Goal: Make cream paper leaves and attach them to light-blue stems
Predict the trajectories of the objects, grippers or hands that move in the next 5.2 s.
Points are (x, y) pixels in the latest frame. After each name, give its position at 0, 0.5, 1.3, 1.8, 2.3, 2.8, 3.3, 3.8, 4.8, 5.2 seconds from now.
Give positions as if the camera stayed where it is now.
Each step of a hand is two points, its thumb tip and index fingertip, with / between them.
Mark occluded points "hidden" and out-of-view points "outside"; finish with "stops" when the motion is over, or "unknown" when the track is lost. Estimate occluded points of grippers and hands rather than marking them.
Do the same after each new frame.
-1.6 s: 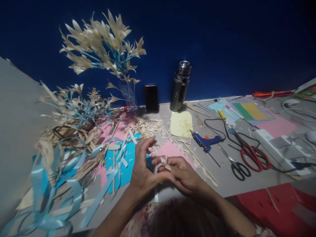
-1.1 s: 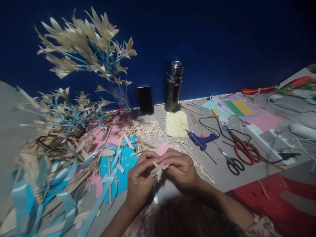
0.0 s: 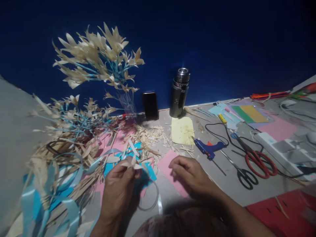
small cream paper flower: (131, 164) (142, 165) (161, 170) (164, 174) (160, 171) (168, 161) (164, 173) (139, 158) (145, 144) (151, 137)
left hand: (140, 165)/(138, 168) (146, 163)/(148, 172) (157, 168)/(159, 181) (161, 171)/(165, 178) (155, 166)/(157, 179) (152, 164)/(156, 166) (161, 175)/(160, 178) (144, 159)/(141, 166) (148, 145)/(147, 147) (155, 137)/(153, 140)
right hand: (173, 166)/(171, 173) (164, 171)/(168, 181) (164, 168)/(165, 168) (168, 161)/(170, 164) (164, 168)/(166, 172) (170, 164)/(174, 167) (166, 172)/(169, 174) (174, 152)/(174, 159) (174, 150)/(173, 151) (169, 165)/(169, 166)

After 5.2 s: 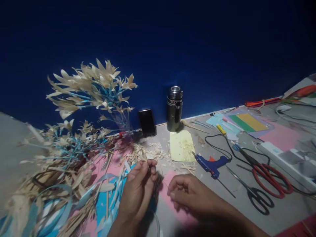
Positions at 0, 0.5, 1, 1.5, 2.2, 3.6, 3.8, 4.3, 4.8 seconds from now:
small cream paper flower: (146, 162) (148, 166) (151, 167) (152, 168) (153, 168) (159, 171) (159, 168) (156, 182) (159, 184)
left hand: (150, 162)/(149, 164) (150, 162)/(152, 163) (152, 164)/(155, 165) (154, 166)/(154, 167) (156, 168)/(157, 167) (163, 177)/(163, 172) (167, 182)/(163, 164) (164, 181)/(164, 183) (162, 182)/(163, 186)
right hand: (168, 195)/(168, 195) (161, 183)/(164, 192) (162, 181)/(164, 188) (163, 181)/(164, 188) (163, 182)/(166, 190) (167, 181)/(164, 190) (169, 180)/(163, 185) (169, 180)/(165, 181) (167, 179)/(164, 184)

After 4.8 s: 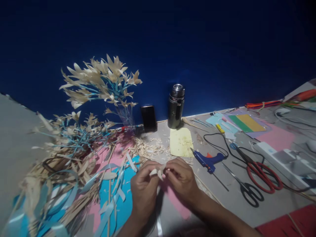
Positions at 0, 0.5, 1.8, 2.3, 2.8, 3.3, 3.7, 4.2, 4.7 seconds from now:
small cream paper flower: (159, 172) (156, 165) (158, 167) (158, 161) (159, 163) hidden hidden hidden hidden
left hand: (162, 171)/(162, 174) (160, 166)/(159, 164) (153, 160)/(156, 174) (165, 166)/(162, 165) (163, 162)/(158, 165) (158, 165)/(157, 168) (155, 170)/(153, 174) unknown
right hand: (167, 169)/(163, 172) (166, 170)/(163, 175) (170, 168)/(165, 169) (167, 170)/(164, 175) (165, 172)/(162, 177) (164, 172)/(161, 179) (161, 180)/(158, 184) (188, 185)/(184, 189) (192, 189)/(192, 198)

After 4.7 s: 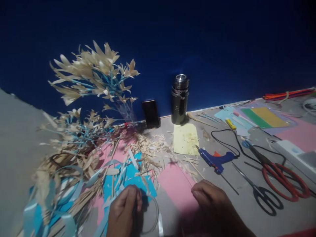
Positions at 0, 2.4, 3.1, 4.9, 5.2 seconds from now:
light-blue ribbon strip: hidden (95, 235) (134, 211) (136, 206) (136, 205)
black-handled scissors: (261, 194) (261, 194) (261, 194) (255, 189) (259, 191)
thin wire stem: (185, 176) (185, 174) (177, 177) stops
left hand: (136, 186)/(139, 206) (50, 231)/(46, 221) (140, 199)/(141, 196) (145, 188)/(140, 186) unknown
right hand: (196, 191)/(196, 201) (188, 199)/(189, 197) (187, 197)/(183, 194) (264, 194)/(269, 196) (263, 195)/(271, 203)

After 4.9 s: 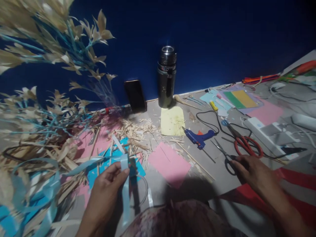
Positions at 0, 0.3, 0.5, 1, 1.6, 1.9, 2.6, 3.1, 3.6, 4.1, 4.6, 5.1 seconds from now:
light-blue ribbon strip: (125, 188) (124, 187) (124, 186) (122, 184) (124, 189) (122, 202) (117, 203) (81, 211) (119, 188) (137, 175) (153, 177) (164, 168)
black-handled scissors: (228, 159) (231, 159) (233, 158) (200, 169) (143, 189) (142, 192) (142, 190) (159, 171) (231, 157) (228, 154) stops

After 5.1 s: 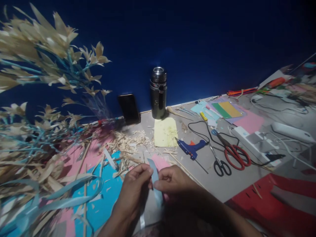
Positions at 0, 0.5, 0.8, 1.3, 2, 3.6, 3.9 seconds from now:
light-blue ribbon strip: (156, 182) (155, 174) (157, 168) (161, 165) (158, 170) (154, 146) (154, 146)
blue hot glue gun: (191, 148) (188, 148) (194, 142) (190, 161) (186, 162) (167, 136) hidden
left hand: (153, 169)/(150, 175) (159, 159)/(153, 169) (160, 155)/(156, 163) (164, 152)/(159, 159) (160, 158)/(157, 164) (158, 140)/(154, 140) (159, 140)/(154, 140)
right hand: (157, 180)/(160, 187) (196, 147)/(189, 145) (200, 146)/(193, 138) (192, 170)/(187, 163) (187, 168)/(190, 167) (169, 140)/(170, 145) unknown

